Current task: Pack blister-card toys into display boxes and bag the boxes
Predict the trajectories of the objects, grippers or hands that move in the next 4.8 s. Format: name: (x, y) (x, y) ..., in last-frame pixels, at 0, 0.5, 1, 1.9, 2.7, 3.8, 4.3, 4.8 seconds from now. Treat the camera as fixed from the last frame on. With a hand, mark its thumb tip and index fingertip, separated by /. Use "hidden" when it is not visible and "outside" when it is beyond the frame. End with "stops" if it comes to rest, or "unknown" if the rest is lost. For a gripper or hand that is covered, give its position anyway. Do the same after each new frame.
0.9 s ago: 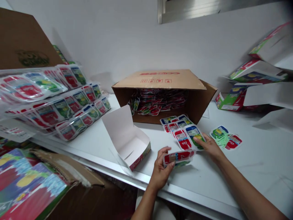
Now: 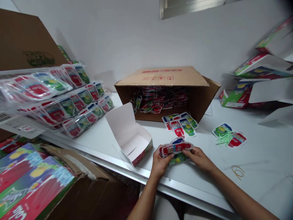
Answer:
stack of red and green blister cards: (176, 150) (176, 154) (186, 153) (179, 161) (179, 152) (178, 155) (177, 150) (176, 152)
left hand: (175, 154)/(171, 150) (172, 152)/(173, 151) (181, 156)/(182, 155) (179, 161)/(180, 158) (180, 158)/(174, 146) (177, 157)/(175, 152) (174, 153)/(171, 147) (171, 157)/(174, 151)
right hand: (183, 151)/(177, 151) (202, 131)/(202, 136) (188, 146)/(195, 153) (184, 144)/(181, 135) (185, 159)/(182, 154) (177, 129)/(169, 124) (185, 139)/(177, 144) (157, 107)/(155, 108)

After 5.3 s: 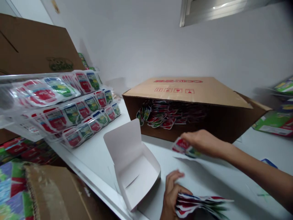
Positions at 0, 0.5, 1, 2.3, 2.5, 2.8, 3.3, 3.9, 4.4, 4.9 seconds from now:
stack of red and green blister cards: (201, 206) (199, 202) (197, 198) (197, 199) (197, 199) (205, 219) outside (203, 213) (206, 216) (206, 214)
right hand: (186, 145)/(185, 145) (176, 122)/(173, 121) (191, 124)/(188, 126) unknown

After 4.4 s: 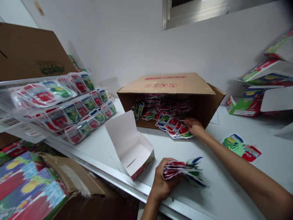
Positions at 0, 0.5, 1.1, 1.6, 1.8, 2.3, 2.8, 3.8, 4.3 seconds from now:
stack of red and green blister cards: (183, 170) (183, 170) (184, 169) (185, 169) (185, 170) (186, 167) (186, 170) (191, 170) (193, 172)
left hand: (183, 177)/(178, 164) (183, 178)/(173, 157) (183, 177)/(177, 163) (184, 179)/(175, 159) (184, 180)/(177, 165) (183, 179)/(172, 156) (186, 183)/(178, 161) (187, 183)/(179, 164) (186, 183)/(169, 151)
right hand: (186, 122)/(183, 121) (170, 145)/(171, 149) (178, 137)/(177, 140) (169, 133)/(168, 128) (169, 129)/(169, 131) (186, 157)/(183, 159) (174, 134)/(170, 131) (184, 140)/(178, 135) (174, 136)/(172, 129)

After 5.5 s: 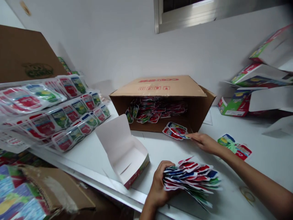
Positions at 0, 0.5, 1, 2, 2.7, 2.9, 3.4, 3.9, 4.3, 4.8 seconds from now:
stack of red and green blister cards: (191, 178) (193, 179) (193, 180) (179, 163) (180, 167) (181, 168) (184, 166) (183, 165) (180, 164) (129, 146)
left hand: (185, 192)/(176, 169) (183, 190)/(168, 157) (185, 191)/(177, 169) (181, 175)/(168, 153) (181, 192)/(175, 159) (182, 193)/(175, 158) (183, 186)/(168, 153) unknown
right hand: (192, 141)/(183, 139) (187, 141)/(181, 136) (186, 135)/(183, 135) (211, 150)/(198, 135) (193, 184)/(183, 146) (194, 184)/(183, 145) (193, 188)/(190, 149) (191, 187)/(182, 156) (188, 170)/(182, 159) (132, 139)/(136, 136)

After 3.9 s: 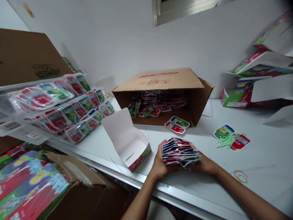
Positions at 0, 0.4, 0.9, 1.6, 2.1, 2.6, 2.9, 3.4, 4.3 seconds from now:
red and green display box with white interior: (130, 144) (130, 144) (130, 144) (130, 144) (142, 157) (147, 163) (151, 166) (178, 169) (172, 173)
stack of red and green blister cards: (180, 152) (177, 151) (131, 136) (126, 145) (140, 149) (146, 159) (151, 147) (170, 151) (166, 163)
right hand: (186, 170)/(179, 144) (184, 156)/(180, 147) (133, 130)/(137, 128) (128, 146)/(131, 132) (141, 151)/(136, 137) (156, 173)/(140, 150) (162, 186)/(141, 163) (159, 170)/(151, 161) (166, 183)/(153, 154)

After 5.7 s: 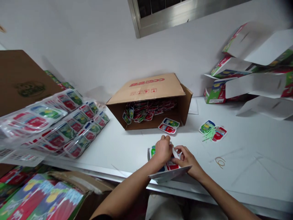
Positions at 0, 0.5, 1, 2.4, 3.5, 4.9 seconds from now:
left hand: (172, 145)/(172, 142) (150, 154)/(148, 153) (153, 156)/(151, 154) (155, 165)/(146, 152) (153, 150)/(151, 148) (153, 144)/(154, 146)
right hand: (174, 159)/(174, 150) (175, 157)/(174, 158) (171, 169)/(159, 165) (175, 161)/(175, 147) (158, 148)/(156, 147) (165, 141)/(166, 143)

